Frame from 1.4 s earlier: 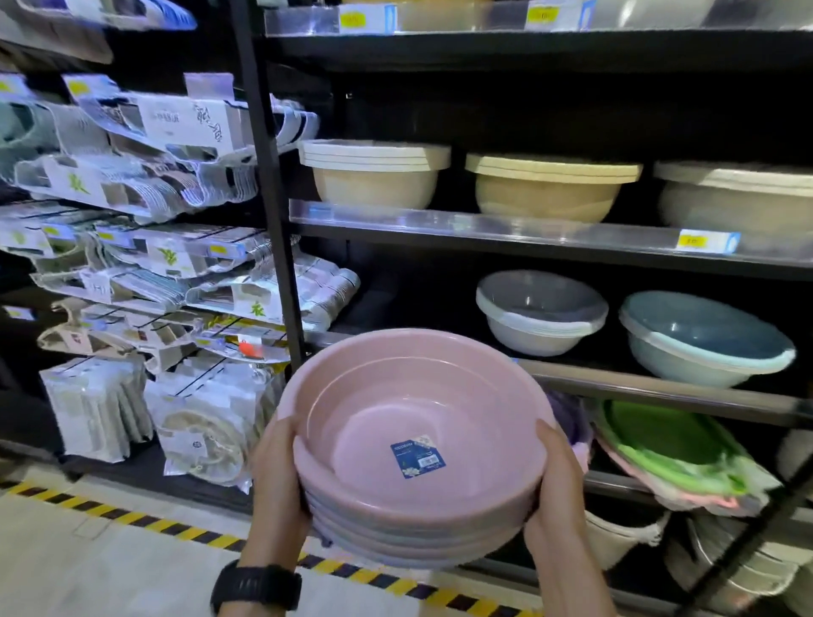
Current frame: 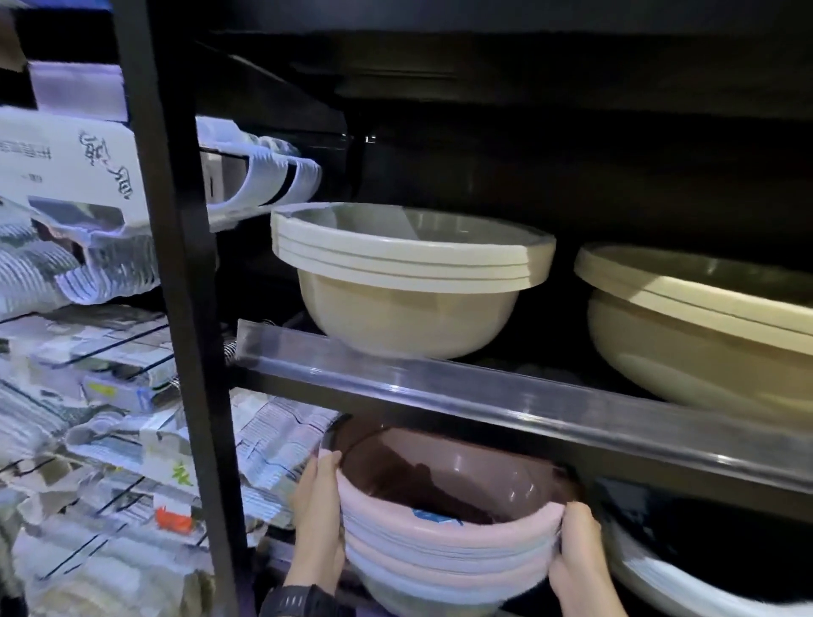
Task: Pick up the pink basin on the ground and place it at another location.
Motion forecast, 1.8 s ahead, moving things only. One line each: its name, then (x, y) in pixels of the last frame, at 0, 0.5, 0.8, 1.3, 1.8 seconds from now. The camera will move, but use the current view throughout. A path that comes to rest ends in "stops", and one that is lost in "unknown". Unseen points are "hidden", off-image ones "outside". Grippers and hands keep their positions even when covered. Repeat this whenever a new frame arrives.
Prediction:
stack of pink and blue plastic basins: (445, 519) (440, 509) (438, 503) (433, 492) (432, 483)

